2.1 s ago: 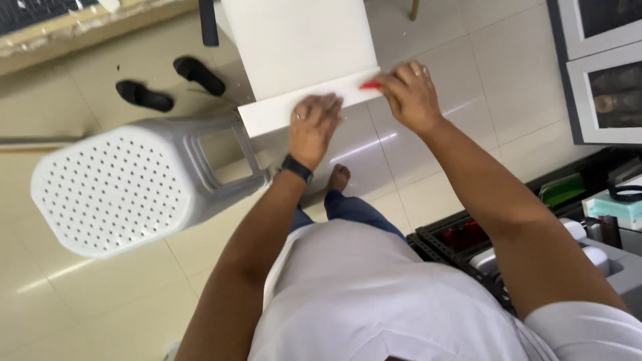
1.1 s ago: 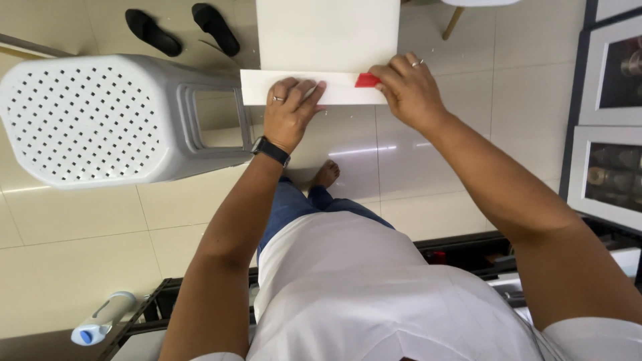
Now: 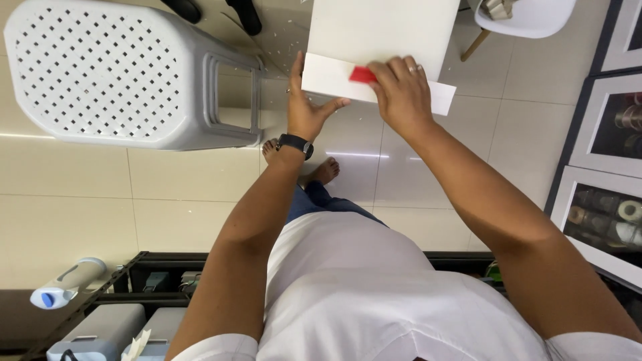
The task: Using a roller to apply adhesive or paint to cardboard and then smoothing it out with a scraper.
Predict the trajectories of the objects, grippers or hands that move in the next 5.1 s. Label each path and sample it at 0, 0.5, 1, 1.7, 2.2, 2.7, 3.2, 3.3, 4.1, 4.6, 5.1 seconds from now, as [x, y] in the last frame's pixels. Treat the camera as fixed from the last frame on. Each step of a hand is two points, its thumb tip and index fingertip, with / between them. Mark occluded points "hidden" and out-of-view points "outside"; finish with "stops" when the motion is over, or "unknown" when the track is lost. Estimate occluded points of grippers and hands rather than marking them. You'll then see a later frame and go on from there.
red plastic scraper: [366, 75] [340, 83] [314, 63] [329, 67] [328, 69] [304, 66] [389, 83] [317, 75] [373, 83] [352, 82] [306, 77]
left hand: [348, 100]/[297, 54] [347, 102]/[301, 58] [342, 98]/[303, 62] [344, 99]/[305, 61] [344, 100]/[301, 61] [333, 97]/[308, 69] [332, 98]/[306, 61] [323, 97]/[307, 64] [329, 99]/[310, 74] [327, 100]/[310, 73] [311, 94]/[303, 78]
right hand: [374, 80]/[372, 69] [347, 85]/[342, 75] [322, 64]/[317, 56] [335, 72]/[335, 61] [341, 74]/[336, 65] [317, 72]/[310, 60] [392, 103]/[398, 74] [332, 100]/[325, 62] [370, 117]/[367, 110] [359, 105]/[361, 77] [317, 98]/[313, 67]

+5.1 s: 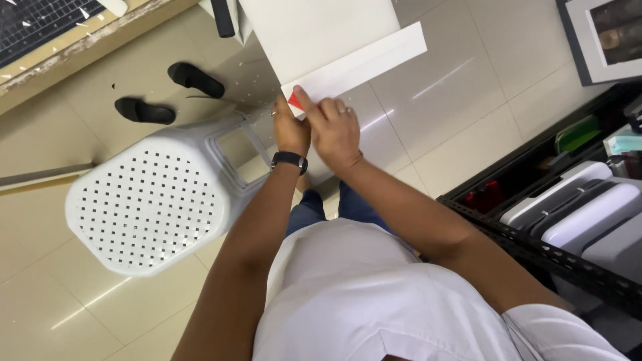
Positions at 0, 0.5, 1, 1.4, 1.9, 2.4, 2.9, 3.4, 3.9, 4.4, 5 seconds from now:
red plastic scraper: [298, 101] [330, 76] [399, 46] [399, 37] [404, 27] [400, 38] [382, 30] [412, 44] [379, 45] [326, 65] [320, 81]
white paper-covered cardboard panel: [355, 69] [354, 68] [343, 76] [339, 79] [347, 77] [345, 77] [346, 75] [348, 73] [347, 72] [343, 73] [360, 67]
left hand: [307, 110]/[293, 102] [321, 107]/[293, 98] [311, 114]/[285, 102] [308, 114]/[282, 96] [390, 72]/[387, 52] [388, 71]/[379, 46] [392, 73]/[365, 47] [390, 71]/[376, 55] [354, 87]/[338, 75] [334, 98]/[258, 112] [346, 95]/[289, 89]
right hand: [317, 110]/[299, 89] [344, 95]/[333, 68] [411, 67]/[411, 61] [421, 63]/[412, 23] [420, 23]/[408, 17] [415, 37]/[404, 27] [399, 27]/[384, 15] [430, 36]/[410, 42] [394, 44]/[384, 35] [340, 67]/[323, 56] [331, 79]/[319, 72]

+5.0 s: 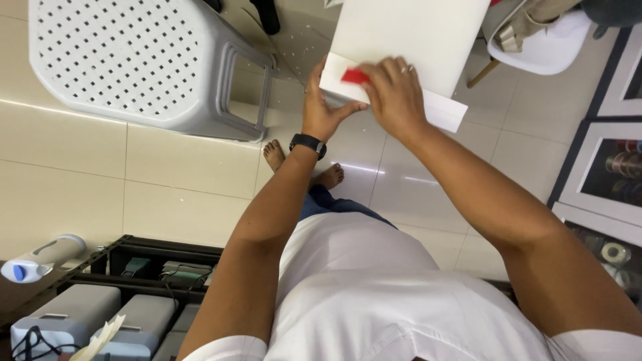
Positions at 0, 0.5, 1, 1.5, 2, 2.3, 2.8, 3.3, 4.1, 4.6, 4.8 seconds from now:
red plastic scraper: [356, 76] [332, 71] [333, 63] [444, 7] stops
white paper-covered cardboard panel: [394, 95] [394, 99] [392, 99] [395, 106] [368, 140] [349, 96] [381, 102] [398, 90] stops
left hand: [365, 106]/[327, 60] [354, 103]/[325, 62] [357, 103]/[323, 63] [343, 123]/[343, 106] [283, 174]/[281, 129] [250, 152]/[269, 131] [375, 88]/[375, 84] [412, 66]/[375, 65] [411, 92]/[407, 117] [409, 86]/[398, 105] [410, 87]/[400, 113]
right hand: [365, 81]/[362, 67] [343, 73]/[337, 65] [344, 73]/[339, 57] [503, 33]/[530, 2] [488, 175]/[488, 167] [430, 149]/[422, 131] [402, 103]/[387, 92] outside outside outside outside

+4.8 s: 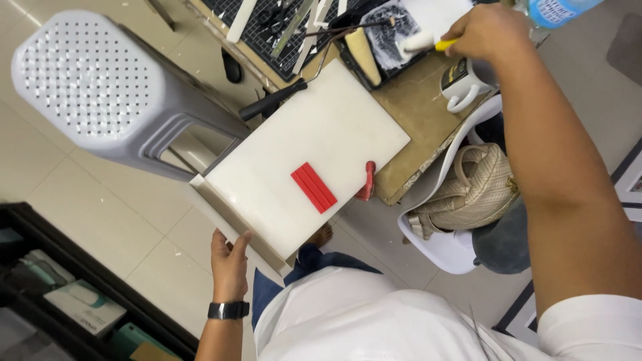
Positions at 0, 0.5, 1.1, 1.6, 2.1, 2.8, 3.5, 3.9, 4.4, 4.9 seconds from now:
white paper-covered cardboard panel: [238, 229] [235, 231] [234, 232] [234, 233] [235, 231] [233, 230] [223, 235] stops
small roller with yellow handle: [438, 45] [423, 42] [432, 49] [435, 42] [434, 38] [268, 249] [287, 305] [294, 306] [297, 306] [279, 303]
left hand: [247, 231]/[226, 248] [244, 233]/[224, 250] [242, 235]/[230, 244] [237, 236]/[220, 252] [231, 234]/[223, 220] [230, 225]/[231, 220] [217, 231]/[221, 221] [215, 230]/[220, 221] [216, 230]/[220, 220] [215, 229]/[225, 224]
right hand: [446, 54]/[447, 37] [433, 49]/[435, 33] [440, 57]/[444, 41] [448, 47]/[450, 32] [443, 47]/[446, 32] [284, 269]/[275, 246] [301, 329]/[291, 310] [306, 329]/[296, 313] [308, 330]/[301, 313] [293, 325]/[281, 308]

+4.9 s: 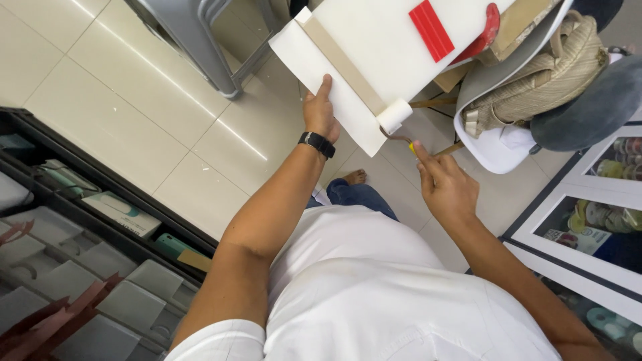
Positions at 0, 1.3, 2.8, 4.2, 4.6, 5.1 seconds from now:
small roller with yellow handle: [410, 143] [334, 23] [348, 75] [378, 109] [409, 143] [433, 149]
right hand: [424, 165]/[415, 147] [350, 49]/[338, 21] [362, 98]/[350, 74] [394, 133]/[382, 108] [423, 164]/[413, 146] [443, 171]/[438, 158]

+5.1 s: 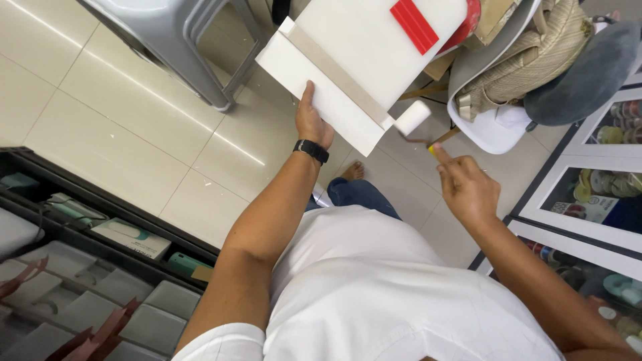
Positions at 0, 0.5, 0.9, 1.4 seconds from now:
white paper-covered cardboard panel: [325, 87] [328, 82] [344, 66] [341, 73]
small roller with yellow handle: [429, 145] outside outside outside
left hand: [311, 78]/[314, 81] [337, 86]/[326, 75] [354, 69]/[336, 66] [349, 93]/[351, 91]
right hand: [441, 166]/[435, 154] outside outside [411, 31]/[430, 13]

